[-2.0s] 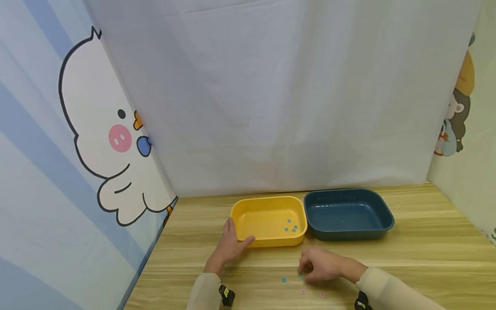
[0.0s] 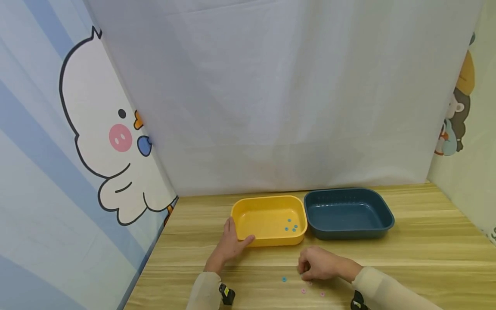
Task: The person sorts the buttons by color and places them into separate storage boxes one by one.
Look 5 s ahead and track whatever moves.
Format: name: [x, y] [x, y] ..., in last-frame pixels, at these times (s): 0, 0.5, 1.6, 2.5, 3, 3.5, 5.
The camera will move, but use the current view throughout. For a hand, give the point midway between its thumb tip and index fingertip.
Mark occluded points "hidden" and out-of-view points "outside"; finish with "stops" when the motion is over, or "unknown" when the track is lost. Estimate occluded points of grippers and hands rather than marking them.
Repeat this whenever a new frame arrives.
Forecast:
small blue button: hidden hidden [294, 235] [289, 218] [288, 215] [285, 214] [287, 225]
right hand: [296, 269] [295, 264] [288, 232] [283, 215] [282, 212] [280, 211] [281, 248]

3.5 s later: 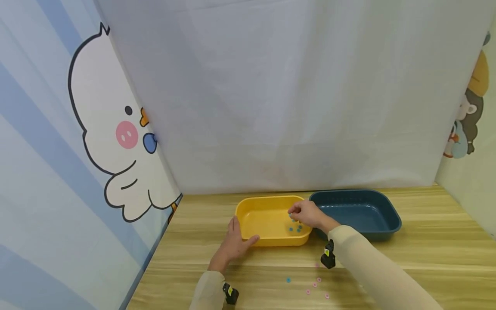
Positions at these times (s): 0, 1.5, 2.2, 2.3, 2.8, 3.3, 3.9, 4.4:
small blue button: [290, 214] [292, 225] stops
right hand: [285, 211] [286, 249] [283, 274] [283, 274] [283, 274] [286, 272] [289, 258] [290, 247]

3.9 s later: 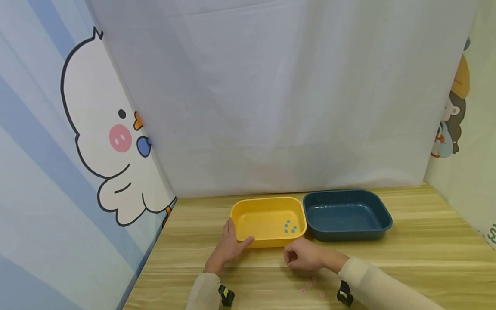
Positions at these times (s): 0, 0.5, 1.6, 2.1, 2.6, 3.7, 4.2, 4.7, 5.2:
right hand: [284, 258] [284, 247] [280, 221] [279, 217] [277, 217] [283, 221] [298, 221] [333, 208] [357, 205]

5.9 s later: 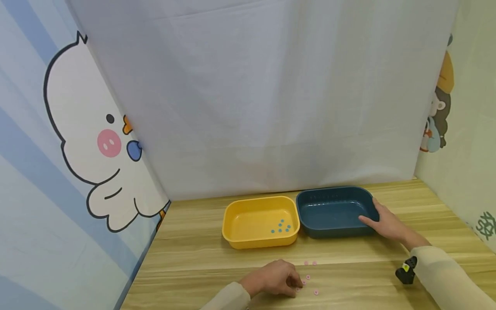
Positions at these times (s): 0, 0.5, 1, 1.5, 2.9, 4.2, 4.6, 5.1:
small pink button: [298, 289] [299, 290] hidden hidden [313, 212] hidden [311, 224] [311, 224]
left hand: [293, 284] [293, 284] [292, 283] [292, 268] [306, 210] [304, 216] [303, 244] [298, 273]

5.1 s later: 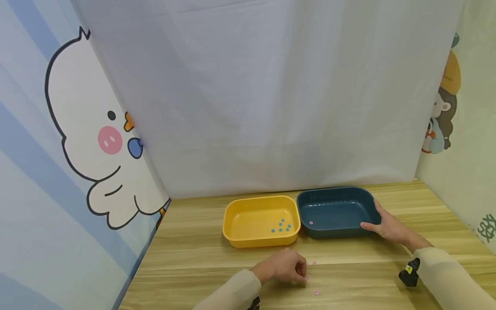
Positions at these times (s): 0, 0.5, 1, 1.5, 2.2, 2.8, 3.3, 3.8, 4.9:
small pink button: [305, 282] [304, 283] [304, 281] hidden hidden [320, 210] [319, 212] [318, 211] [319, 227]
left hand: [298, 272] [298, 274] [298, 275] [296, 261] [315, 217] [313, 208] [312, 209] [311, 207] [303, 259]

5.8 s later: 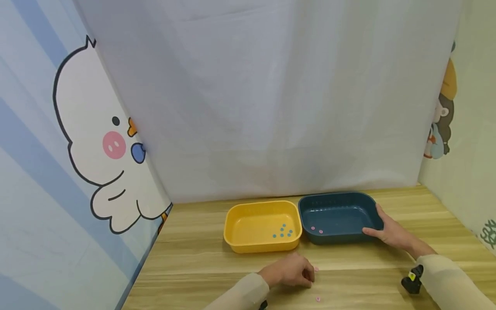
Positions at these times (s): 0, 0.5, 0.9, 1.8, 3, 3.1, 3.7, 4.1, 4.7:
small pink button: [312, 283] [311, 283] [309, 266] [304, 232] [312, 213] [311, 212] [310, 212] [309, 226] hidden
left hand: [305, 277] [303, 276] [301, 267] [297, 229] [305, 212] [305, 211] [303, 210] [303, 210] [311, 227]

